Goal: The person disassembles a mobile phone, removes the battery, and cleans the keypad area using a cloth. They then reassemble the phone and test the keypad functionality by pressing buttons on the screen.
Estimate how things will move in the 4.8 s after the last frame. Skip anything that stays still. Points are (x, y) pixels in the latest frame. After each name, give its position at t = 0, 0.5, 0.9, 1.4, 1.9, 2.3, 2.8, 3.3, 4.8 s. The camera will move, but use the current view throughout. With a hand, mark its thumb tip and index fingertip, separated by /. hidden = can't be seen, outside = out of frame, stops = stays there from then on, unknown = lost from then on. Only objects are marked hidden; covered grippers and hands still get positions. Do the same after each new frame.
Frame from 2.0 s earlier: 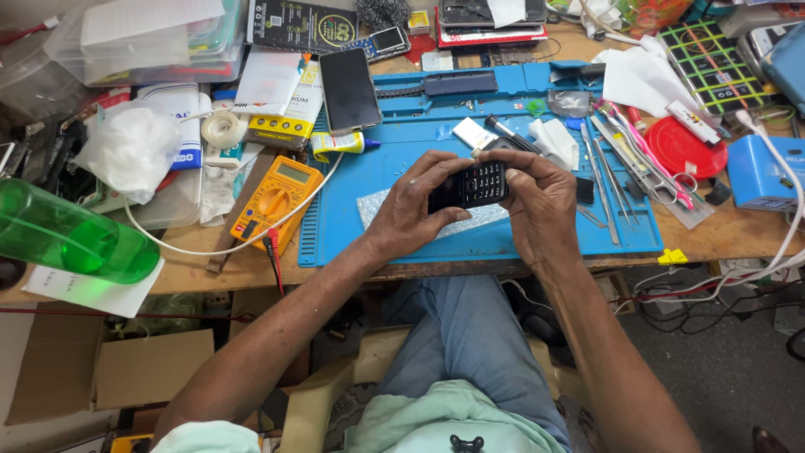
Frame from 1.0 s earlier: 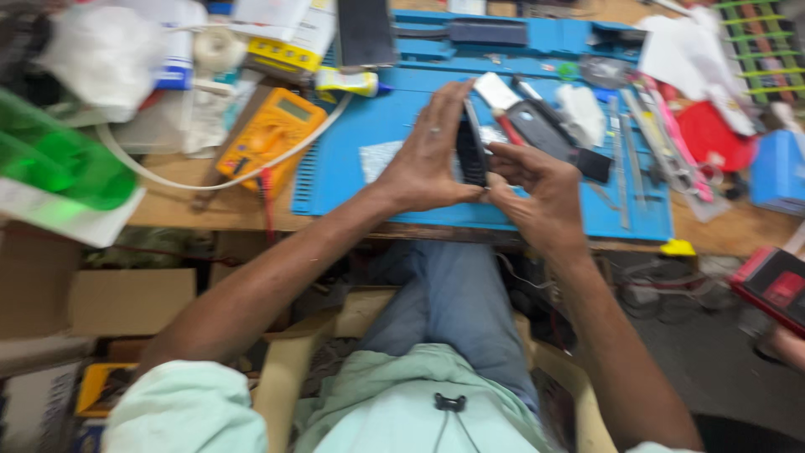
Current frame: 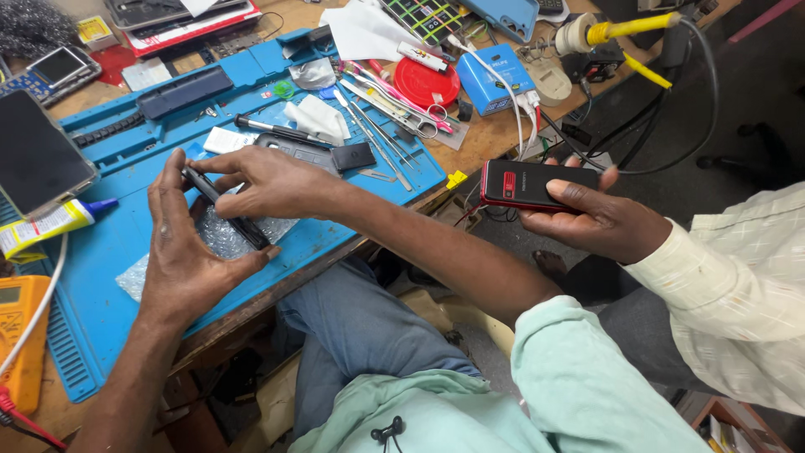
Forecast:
black keypad phone body: (226, 209) (226, 223) (207, 222) (185, 216) (178, 206) (182, 203) (205, 208) (190, 196) (214, 223)
black phone front cover: (223, 211) (207, 238) (182, 239) (157, 230) (151, 215) (158, 211) (183, 214) (167, 202) (196, 226)
left hand: (275, 258)/(174, 159) (262, 263)/(151, 175) (259, 266)/(120, 174) (217, 231)/(147, 173) (222, 237)/(155, 166) (225, 235)/(163, 167) (228, 241)/(176, 171) (225, 232)/(171, 170) (217, 257)/(205, 186)
right hand: (224, 209)/(191, 158) (199, 191)/(196, 176) (184, 183)/(173, 160) (190, 183)/(154, 157) (211, 169)/(179, 152) (209, 182)/(176, 154) (217, 167)/(194, 155) (221, 184)/(188, 151) (241, 188)/(221, 180)

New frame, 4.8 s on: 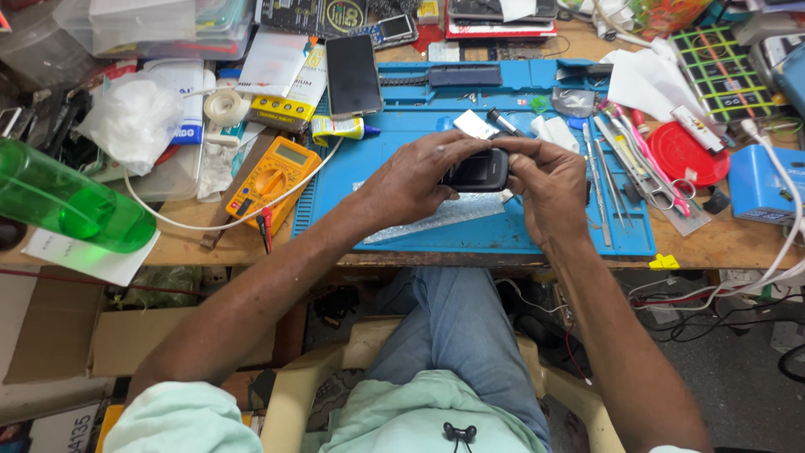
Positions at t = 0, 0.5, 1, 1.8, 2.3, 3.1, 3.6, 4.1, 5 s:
black keypad phone body: (472, 172) (473, 174) (480, 174) (470, 170) (464, 174) (459, 176) (459, 177) (463, 178) (428, 180)
black phone front cover: (472, 169) (463, 159) (426, 88) (428, 120) stops
white keypad membrane: hidden hidden (455, 167) (462, 195) (464, 201) (462, 200) (461, 202) (478, 200) (520, 200)
left hand: (453, 199)/(491, 142) (450, 190)/(493, 133) (424, 70)/(436, 48) (456, 182)/(463, 147) (458, 196)/(442, 140) (459, 198)/(444, 145) (458, 199)/(443, 144) (457, 201)/(443, 144) (405, 197)/(418, 158)
right hand: (509, 157)/(500, 143) (510, 170)/(504, 157) (531, 169)/(521, 154) (511, 141)/(513, 120) (481, 218)/(473, 206) (474, 228)/(463, 210) (472, 225)/(466, 210) (492, 200)/(490, 197) (549, 197)/(544, 200)

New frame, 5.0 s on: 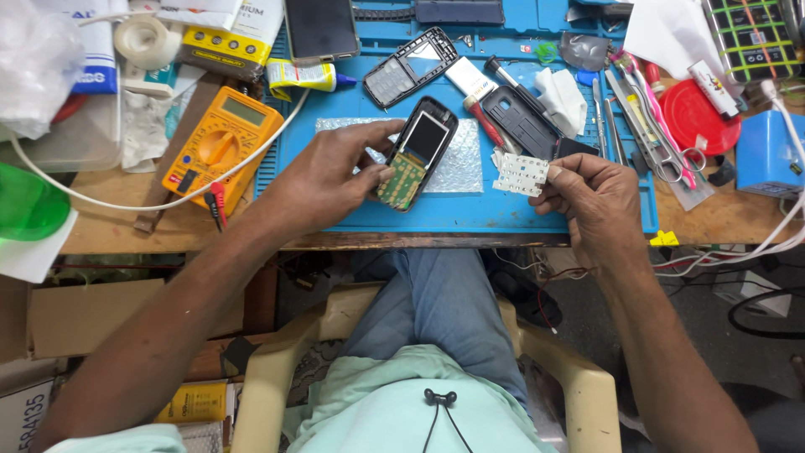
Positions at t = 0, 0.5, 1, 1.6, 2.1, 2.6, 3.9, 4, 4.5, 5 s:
black keypad phone body: (416, 154) (406, 174) stops
white keypad membrane: (521, 175) (518, 200) (506, 213) (506, 213) (506, 213) (506, 213) (508, 216) stops
left hand: (387, 171)/(402, 121) (454, 220)/(471, 191) (454, 243)/(462, 214) (478, 258)/(485, 216) (471, 241)/(478, 209) (499, 304)/(500, 292) (483, 280)/(494, 228) stops
right hand: (553, 171)/(546, 174) (544, 195)/(546, 194) (562, 175)/(557, 162) (673, 155)/(662, 137) (602, 201)/(592, 183) (528, 324)/(520, 292) (521, 221)/(521, 211) stops

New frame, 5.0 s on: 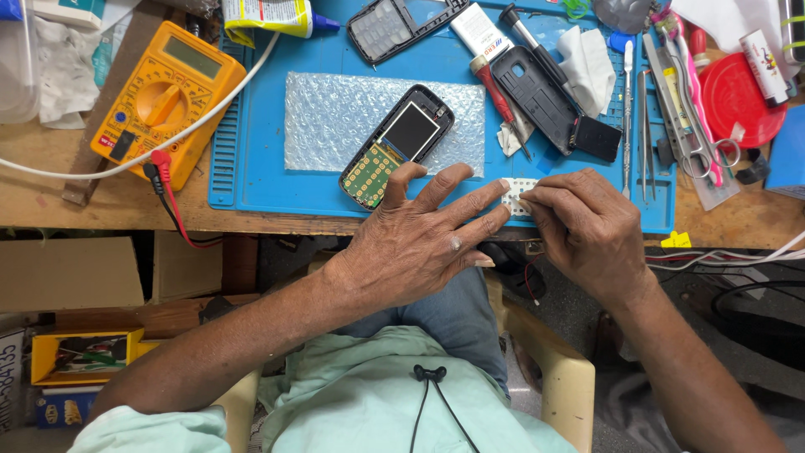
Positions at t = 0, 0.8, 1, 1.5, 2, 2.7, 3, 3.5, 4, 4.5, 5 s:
white keypad membrane: (519, 195) (522, 196) (522, 197) (522, 199) (525, 198) (530, 190) (534, 190) (534, 183) stops
left hand: (484, 266)/(501, 210) (485, 266)/(504, 211) (484, 265)/(502, 211) (485, 264)/(505, 211) (485, 266)/(502, 212) (500, 267)/(519, 208) (516, 275)/(525, 203) (514, 263)/(523, 197) (507, 264)/(525, 203) stops
right hand: (529, 202)/(532, 192) (529, 204)/(534, 195) (528, 204)/(534, 195) (530, 204)/(536, 195) (561, 182)/(567, 187) (554, 199)/(561, 194) (573, 201)/(583, 194) (557, 186)/(564, 181) (554, 202)/(558, 184) (537, 193)/(544, 186) (538, 196)/(544, 186)

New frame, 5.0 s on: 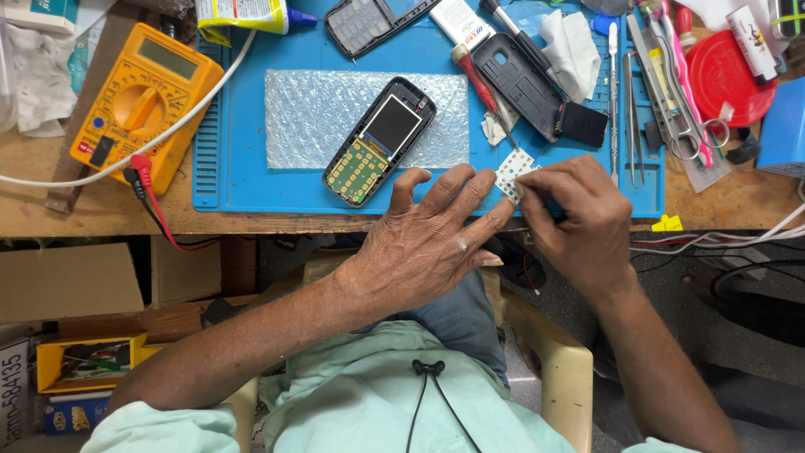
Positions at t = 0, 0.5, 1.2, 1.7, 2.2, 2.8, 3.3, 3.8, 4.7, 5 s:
white keypad membrane: (516, 174) (515, 174) (519, 176) (500, 172) (502, 166) (496, 171) stops
right hand: (522, 187)/(527, 177) (525, 197)/(530, 186) (531, 188)/(537, 182) (569, 189)/(574, 176) (598, 202)/(604, 194) (516, 193)/(522, 185) (508, 194)/(515, 183) (510, 196)/(515, 186) (513, 191)/(517, 183) (532, 184)/(540, 177)

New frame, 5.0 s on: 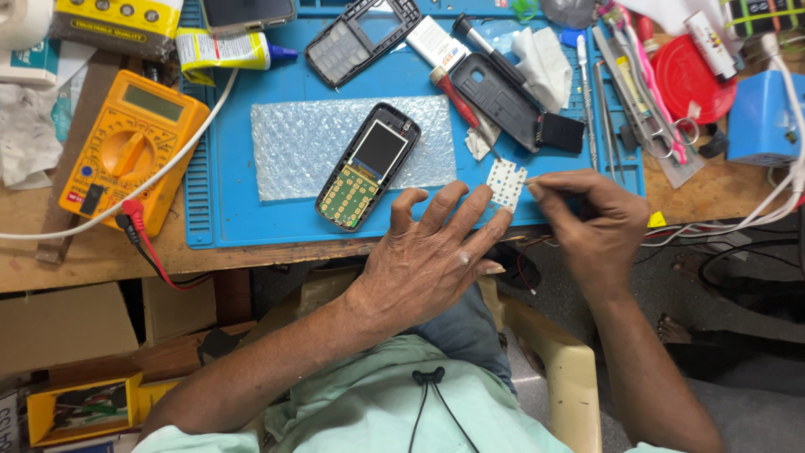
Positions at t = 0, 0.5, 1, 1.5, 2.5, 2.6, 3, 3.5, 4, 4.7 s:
black keypad phone body: (369, 167) (369, 167) (369, 167) (369, 167) (369, 167) (369, 167) (369, 167) (369, 167) (383, 179) (364, 190)
white keypad membrane: (506, 184) (518, 159) stops
left hand: (495, 271)/(502, 211) (504, 252)/(507, 193) (450, 195)/(460, 185) (477, 327)/(497, 323) (430, 271)/(431, 262) (424, 265)/(426, 260) (442, 264)/(438, 270) (372, 255)/(330, 205) (392, 258)/(363, 169) (368, 228)/(355, 161)
right hand: (540, 188)/(547, 182) outside outside outside (658, 247)/(669, 229) (663, 254)/(674, 234) (639, 182)/(643, 161) (599, 160)/(593, 159) (453, 184)/(455, 181) (457, 223)/(444, 207)

